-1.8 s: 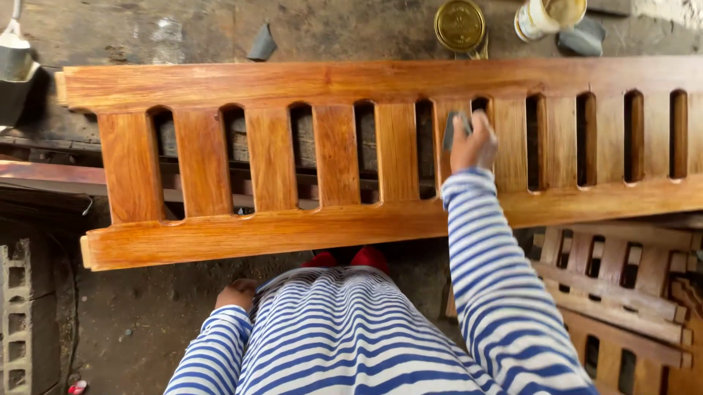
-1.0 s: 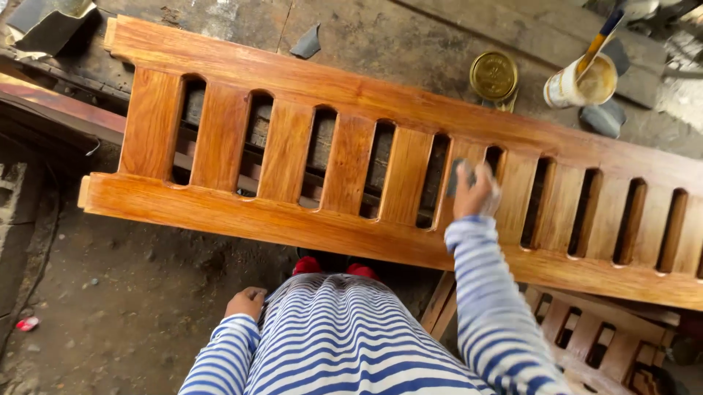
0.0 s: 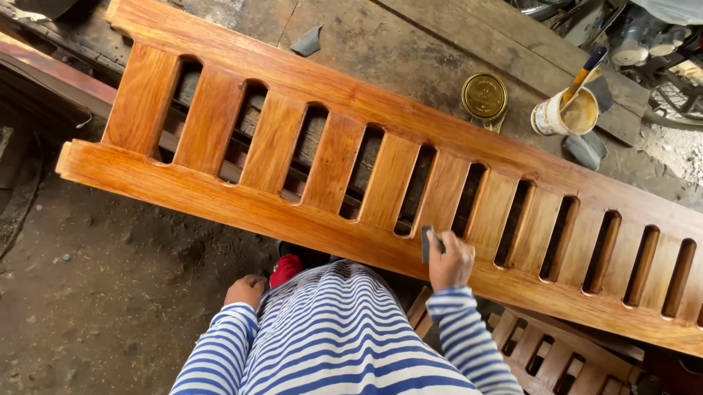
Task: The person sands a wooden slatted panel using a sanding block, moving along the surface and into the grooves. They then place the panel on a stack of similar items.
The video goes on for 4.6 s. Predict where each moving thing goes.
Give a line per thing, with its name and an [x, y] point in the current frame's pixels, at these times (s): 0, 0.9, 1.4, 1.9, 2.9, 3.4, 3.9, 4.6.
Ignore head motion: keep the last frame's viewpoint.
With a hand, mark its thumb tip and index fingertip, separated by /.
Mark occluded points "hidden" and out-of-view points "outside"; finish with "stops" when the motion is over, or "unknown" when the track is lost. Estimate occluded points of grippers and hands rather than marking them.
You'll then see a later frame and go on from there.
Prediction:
folded gray sandpaper piece: [429, 244] [434, 197] [416, 227] [439, 171] [433, 251] [460, 170] [468, 178] [471, 182]
left hand: [262, 283]/[265, 281] [265, 276]/[269, 274] [260, 282]/[263, 281] [257, 283]/[258, 281] [259, 271]/[263, 273] [270, 265]/[271, 270] [262, 262]/[269, 266] [258, 277]/[263, 277]
right hand: [428, 234]/[435, 247] [434, 186]/[444, 200] [414, 220]/[424, 226] [436, 162]/[452, 166] [433, 244]/[441, 261] [464, 159]/[473, 176] [458, 178]/[482, 164] [465, 184]/[474, 170]

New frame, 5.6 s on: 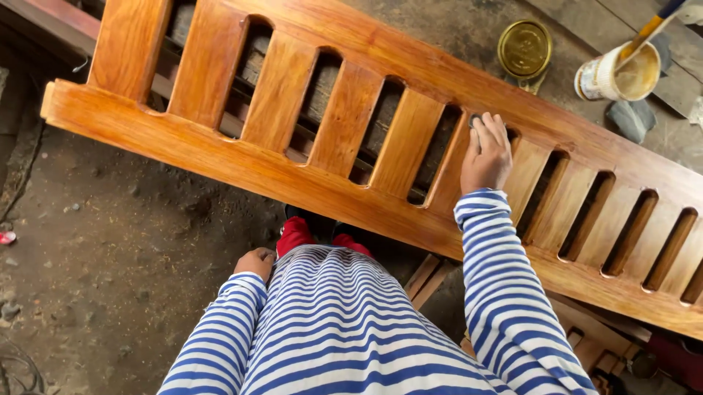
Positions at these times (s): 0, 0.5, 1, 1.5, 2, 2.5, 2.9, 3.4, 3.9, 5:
folded gray sandpaper piece: [477, 122] [457, 180] [442, 206] [477, 127] [455, 239] [404, 229] [504, 246] [349, 201] [347, 217] [322, 164]
left hand: [272, 257]/[274, 255] [279, 240]/[283, 237] [277, 240]/[282, 237] [279, 246]/[283, 244] [277, 236]/[278, 238] [271, 217]/[271, 220] [233, 219]/[226, 224] [268, 231]/[264, 231] [341, 215]/[352, 206] [333, 182]/[340, 163]
right hand: [472, 129]/[476, 120] [455, 186]/[454, 177] [435, 220]/[438, 203] [457, 140]/[466, 122] [442, 250]/[443, 238] [388, 243]/[389, 230] [498, 252]/[500, 242] [329, 215]/[333, 201] [371, 216]/[363, 212] [419, 146]/[452, 118]

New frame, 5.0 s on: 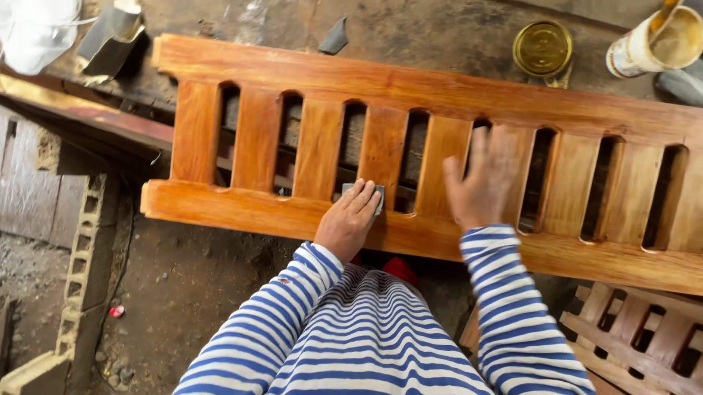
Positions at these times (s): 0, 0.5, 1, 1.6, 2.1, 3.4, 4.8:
folded gray sandpaper piece: [364, 197] [381, 138] [381, 157] [375, 194] [377, 187] [377, 148] [374, 132]
left hand: [377, 212]/[380, 194] [394, 155]/[394, 131] [394, 173]/[394, 149] [385, 209]/[388, 187] [387, 208]/[390, 184] [385, 164]/[385, 142] [382, 147]/[383, 125]
right hand: [452, 161]/[479, 128] [416, 167]/[435, 133] [423, 206]/[437, 168] [487, 154]/[520, 123] stops

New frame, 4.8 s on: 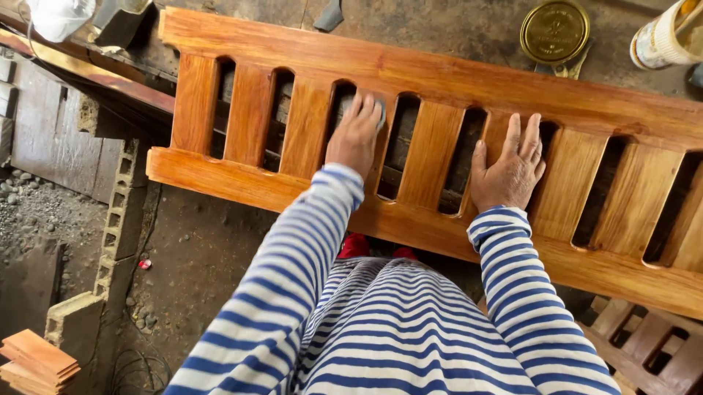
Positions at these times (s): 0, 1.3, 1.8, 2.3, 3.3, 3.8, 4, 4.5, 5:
folded gray sandpaper piece: [368, 111] [367, 99] [375, 146] [364, 190] [370, 137] [349, 184] [323, 169] [378, 112] [351, 153]
left hand: [376, 127]/[377, 105] [374, 115]/[377, 91] [380, 159]/[386, 136] [361, 209]/[383, 191] [373, 151]/[380, 133] [347, 194]/[360, 182] [322, 184]/[333, 166] [377, 129]/[391, 111] [348, 172]/[354, 147]

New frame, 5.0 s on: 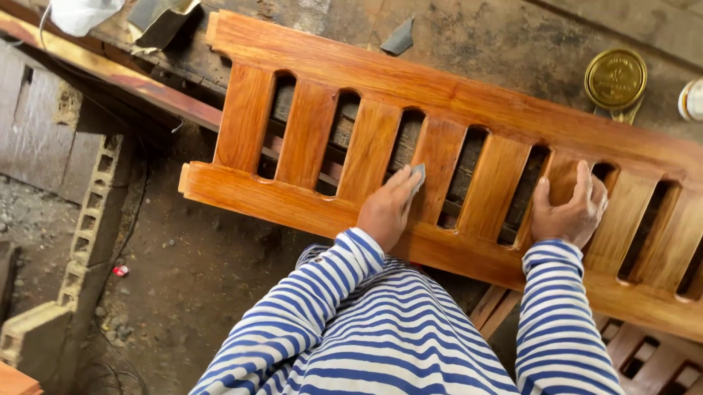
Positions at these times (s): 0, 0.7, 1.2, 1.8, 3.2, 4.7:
folded gray sandpaper piece: [415, 178] [490, 137] [419, 161] [421, 148] [356, 181] [269, 190]
left hand: [409, 197]/[420, 173] [495, 142]/[503, 125] [427, 169]/[425, 159] [419, 157]/[417, 139] [360, 186]/[365, 172] [267, 180]/[272, 177]
right hand: [547, 181]/[582, 163] [541, 178]/[582, 160] [533, 180]/[581, 158] [535, 181]/[583, 159] [466, 157]/[486, 143] [397, 204]/[414, 193]

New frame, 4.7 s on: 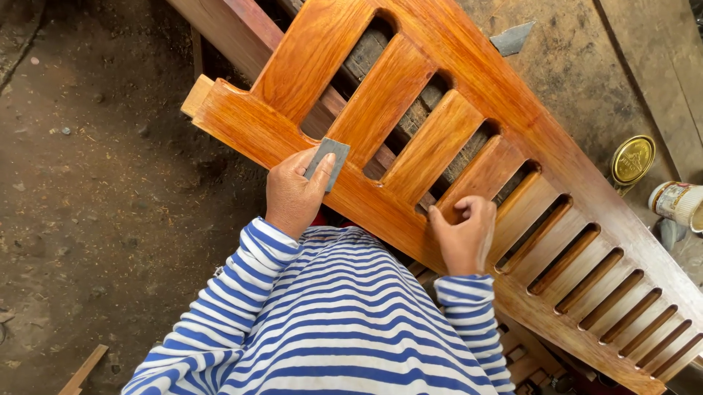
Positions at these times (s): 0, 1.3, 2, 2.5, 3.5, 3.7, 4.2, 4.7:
folded gray sandpaper piece: [327, 163] [331, 167] [359, 162] [359, 163] [355, 177] [361, 173] [388, 146] [461, 38]
left hand: [331, 153]/[332, 148] [337, 157]/[336, 153] [367, 156]/[366, 143] [361, 154]/[361, 158] [357, 167]/[355, 173] [364, 163]/[361, 169] [384, 132]/[389, 133] [460, 52]/[473, 41]
right hand: [434, 213]/[459, 210] [439, 201]/[457, 212] [432, 202]/[454, 211] [451, 216]/[459, 205] [432, 233]/[432, 223] [438, 235]/[444, 222] [428, 241]/[433, 218] [419, 237]/[429, 213]

